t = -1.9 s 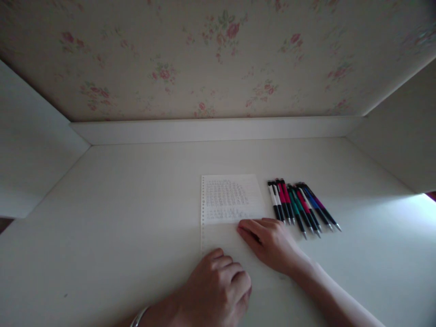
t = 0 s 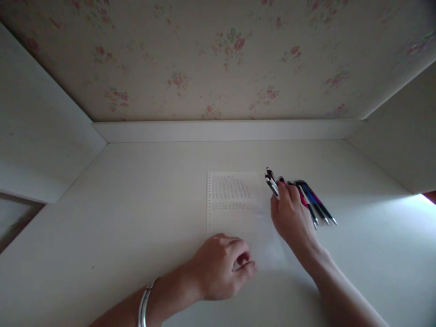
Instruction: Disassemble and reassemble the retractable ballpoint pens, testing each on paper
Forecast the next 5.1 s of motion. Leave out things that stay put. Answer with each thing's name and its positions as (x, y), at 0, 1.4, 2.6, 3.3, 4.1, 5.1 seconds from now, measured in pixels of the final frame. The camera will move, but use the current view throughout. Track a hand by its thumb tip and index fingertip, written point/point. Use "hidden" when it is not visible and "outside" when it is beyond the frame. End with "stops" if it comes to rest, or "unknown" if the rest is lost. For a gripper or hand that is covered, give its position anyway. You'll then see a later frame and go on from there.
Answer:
small bunch of white and pink pens: (272, 183) (159, 159) (156, 163) (147, 169) stops
large bunch of multicolored pens: (312, 202) (312, 202) (297, 187) (225, 194) (199, 196) (159, 171)
left hand: (253, 262)/(247, 263) (163, 162)/(156, 160) (160, 165)/(157, 159) (213, 194)/(225, 188) (201, 206)/(205, 192) (165, 163)/(152, 157)
right hand: (274, 195)/(272, 185) (304, 196)/(310, 189) (293, 194)/(295, 188) (218, 203)/(216, 187) (219, 218)/(211, 200) (221, 221)/(213, 226)

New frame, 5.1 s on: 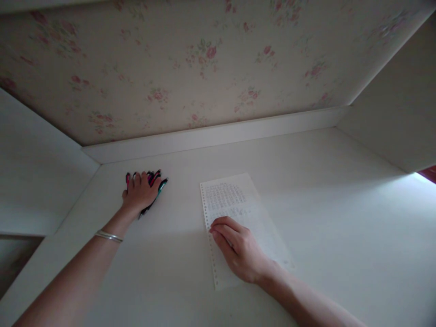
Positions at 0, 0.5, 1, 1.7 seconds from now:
left hand: (159, 178)/(145, 173) (166, 180)/(161, 174) (151, 181)/(149, 173) (167, 188)/(162, 174)

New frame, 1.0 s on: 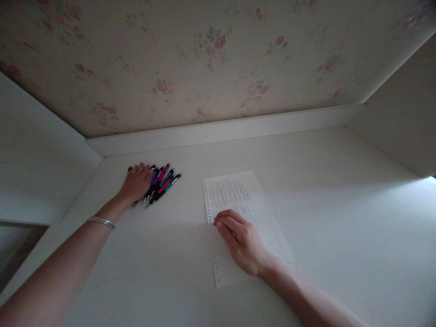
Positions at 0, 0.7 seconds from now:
left hand: (154, 175)/(151, 167) (169, 182)/(165, 168)

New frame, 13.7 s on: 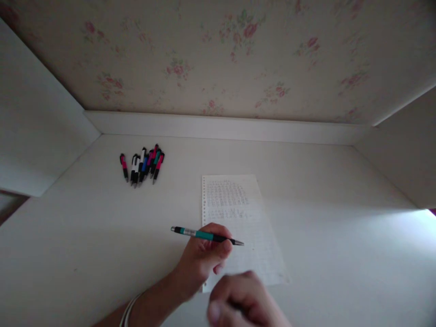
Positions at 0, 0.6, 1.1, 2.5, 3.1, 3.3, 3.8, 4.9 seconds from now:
teal retractable pen: (203, 235) (207, 243) (202, 248) (207, 239) stops
metal pen tip cone: (240, 243) hidden hidden (242, 234) (241, 233) (245, 237) stops
black pen grip sleeve: (223, 240) (229, 245) hidden (232, 235) (232, 235) (233, 238) stops
left hand: (229, 243)/(228, 240) (240, 250)/(235, 248) (235, 241)/(224, 264) (230, 234)/(230, 250) (228, 235)/(217, 256) (228, 236)/(217, 258) (230, 239)/(218, 259) (228, 234)/(219, 258)

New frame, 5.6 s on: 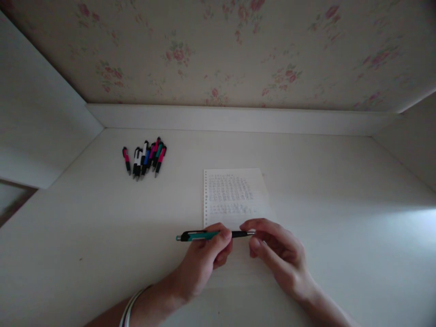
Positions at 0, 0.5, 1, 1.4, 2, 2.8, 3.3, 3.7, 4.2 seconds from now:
teal retractable pen: (209, 235) (209, 234) (208, 233) (208, 234) (209, 240) (212, 242) (215, 246) (216, 247) (217, 249)
metal pen tip cone: (251, 233) (251, 234) (247, 226) (244, 221) stops
black pen grip sleeve: (238, 234) (237, 234) (235, 231) (236, 231) (249, 233) (249, 209) (251, 209) (259, 199) (255, 204)
left hand: (231, 229)/(223, 252) (229, 228)/(222, 252) (227, 226)/(222, 249) (227, 227)/(224, 249) (232, 232)/(223, 256) (236, 237)/(229, 257) (240, 241)/(228, 262) (241, 243)/(229, 263) (242, 245)/(229, 263)
right hand: (252, 239)/(246, 231) (250, 236)/(247, 238) (247, 220)/(241, 219) (252, 218)/(245, 212) (254, 235)/(251, 236) (258, 210)/(254, 208) (259, 213)/(253, 209) (268, 204)/(262, 200) (269, 204)/(266, 200)

